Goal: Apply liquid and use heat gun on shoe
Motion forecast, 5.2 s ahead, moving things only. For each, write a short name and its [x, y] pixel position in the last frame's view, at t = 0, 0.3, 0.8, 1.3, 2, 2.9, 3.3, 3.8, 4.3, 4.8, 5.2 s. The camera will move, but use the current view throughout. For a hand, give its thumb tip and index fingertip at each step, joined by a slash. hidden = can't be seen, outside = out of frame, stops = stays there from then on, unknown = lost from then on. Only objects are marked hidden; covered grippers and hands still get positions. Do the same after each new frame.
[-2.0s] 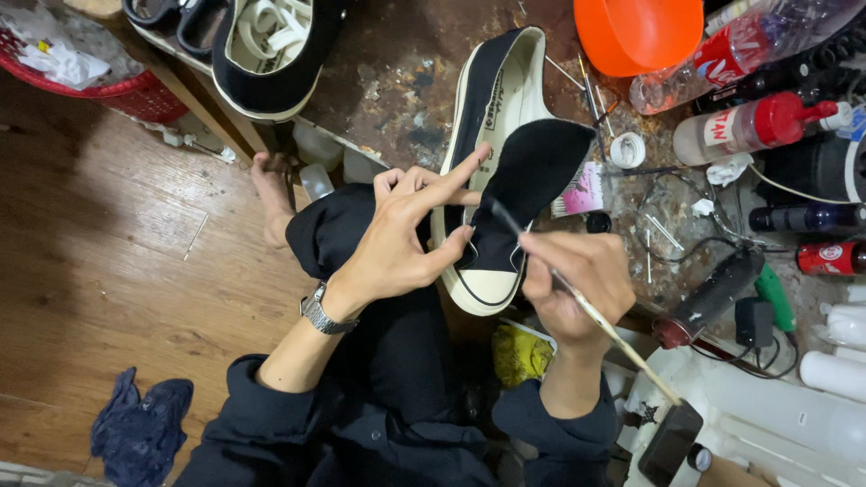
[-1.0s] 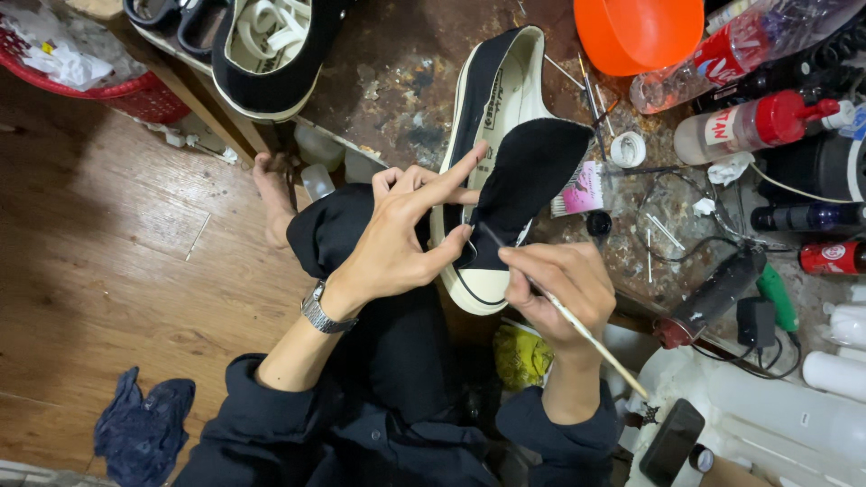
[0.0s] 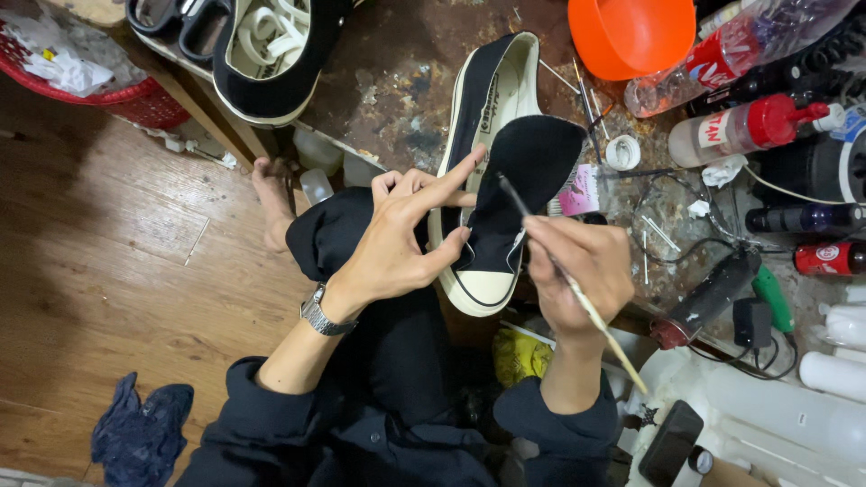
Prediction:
wooden-handled paintbrush: [572, 284] [600, 290] [686, 290] [671, 230] [589, 143] [607, 137] stops
black heat gun with red nozzle: [709, 298] [709, 298] [709, 298] [709, 298] [709, 298] [707, 298] [766, 374] [635, 336] [620, 350] [621, 361] [615, 363]
right hand: [529, 249]/[529, 230] [573, 246]/[575, 230] [683, 274]/[700, 244] [677, 213]/[672, 186] [613, 138]/[611, 128] [731, 258]/[736, 291] [843, 415]/[837, 381] [699, 390]/[700, 349] [636, 379]/[694, 368] [633, 393]/[678, 368] [626, 398]/[674, 376]

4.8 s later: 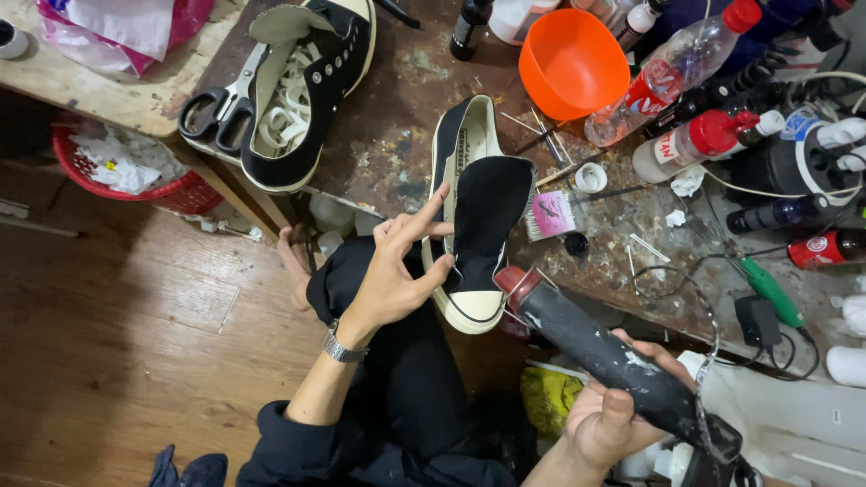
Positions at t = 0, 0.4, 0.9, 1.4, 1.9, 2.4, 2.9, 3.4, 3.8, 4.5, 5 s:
black canvas sneaker with tongue pulled out: [476, 215] [475, 215] [476, 215] [476, 215] [475, 214] [477, 215] [478, 215] [479, 213] [487, 214] [491, 219] [495, 218]
left hand: [454, 257]/[441, 189] [453, 257]/[440, 189] [453, 257]/[442, 189] [453, 258]/[443, 190] [452, 257]/[438, 186] [453, 260]/[435, 180] [452, 263]/[432, 180] [460, 260]/[408, 167] [438, 222]/[400, 105] [390, 197]/[413, 93] [398, 199]/[426, 99]
right hand: [618, 385]/[662, 359] [614, 391]/[659, 367] [611, 390]/[657, 367] [637, 407]/[688, 382] [631, 401]/[682, 381] [628, 401]/[679, 379] [622, 400]/[672, 379] [622, 397]/[673, 376] [625, 402]/[672, 379] [628, 409]/[674, 384] [613, 401]/[660, 377]

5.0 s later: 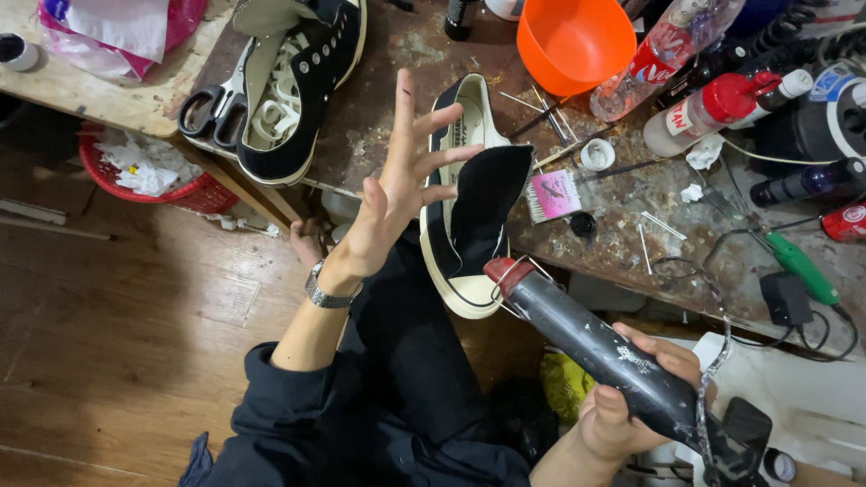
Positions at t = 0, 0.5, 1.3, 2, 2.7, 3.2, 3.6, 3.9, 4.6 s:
black heat gun with red nozzle: [608, 357] [605, 356] [604, 348] [604, 349] [614, 353] [610, 355] [625, 357] [638, 354] [657, 346]
black canvas sneaker with tongue pulled out: [472, 198] [471, 200] [439, 211] [441, 211] [442, 209] [444, 210] [447, 209] stops
left hand: [362, 182]/[400, 79] [389, 196]/[395, 87] [355, 198]/[387, 92] [358, 197]/[387, 94] [355, 198]/[389, 93] [353, 201]/[390, 91] [352, 196]/[387, 90] [344, 190]/[385, 88] [338, 195]/[385, 90]
right hand: [611, 384]/[662, 358] [607, 381]/[662, 357] [600, 369]/[661, 342] [602, 371]/[662, 346] [615, 376]/[673, 350] [614, 385]/[673, 355] [633, 390]/[690, 360] [650, 394]/[703, 364] [665, 385]/[719, 366]

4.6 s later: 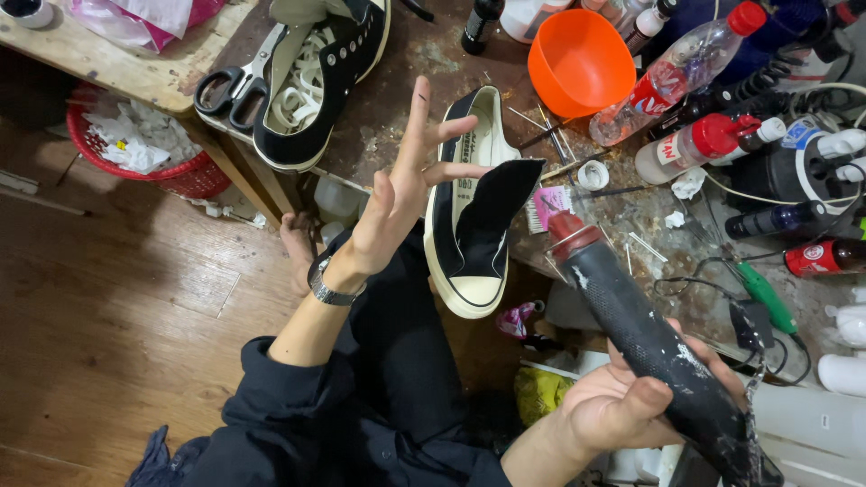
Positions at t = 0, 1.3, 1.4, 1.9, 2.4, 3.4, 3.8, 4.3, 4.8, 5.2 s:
black heat gun with red nozzle: [654, 345] [614, 344] [604, 351] [584, 356] [624, 364] [626, 362] [612, 363] [606, 363] [609, 361] [622, 354]
left hand: [378, 176]/[423, 86] [375, 178]/[421, 96] [374, 180]/[420, 99] [377, 190]/[416, 108] [395, 195]/[414, 110] [419, 223]/[432, 211] [423, 235]/[427, 243] [412, 237]/[419, 230] [405, 235]/[417, 212] [411, 222]/[404, 228]
right hand: [662, 379]/[708, 367] [617, 375]/[670, 360] [605, 378]/[656, 360] [583, 381]/[631, 365] [626, 386]/[676, 368] [641, 396]/[684, 366] [629, 396]/[670, 365] [630, 400]/[668, 363] [633, 400]/[671, 363] [628, 378]/[673, 358]

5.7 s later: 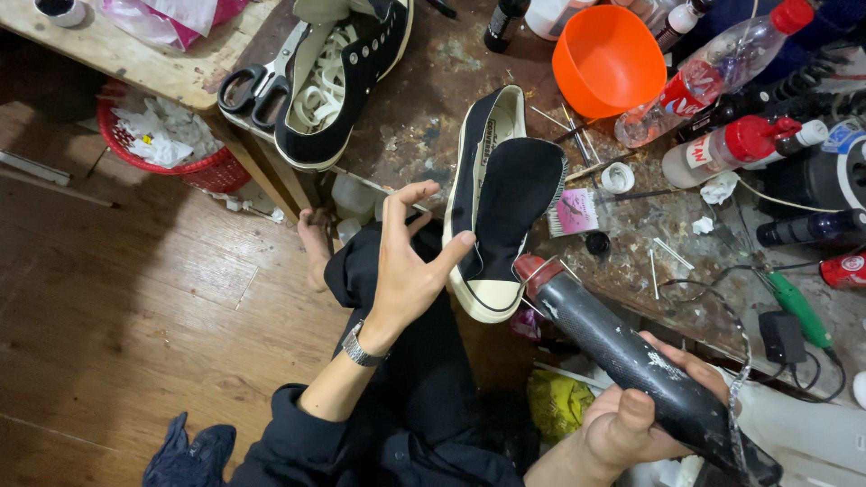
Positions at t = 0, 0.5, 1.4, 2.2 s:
black heat gun with red nozzle: [637, 367] [640, 367] [666, 351] [638, 337]
left hand: [468, 234]/[434, 189] [432, 221]/[454, 228] [405, 221]/[408, 217] [384, 233]/[401, 235]
right hand: [641, 391]/[692, 370] [644, 393]/[694, 371] [665, 377]/[722, 340] [631, 370]/[703, 329]

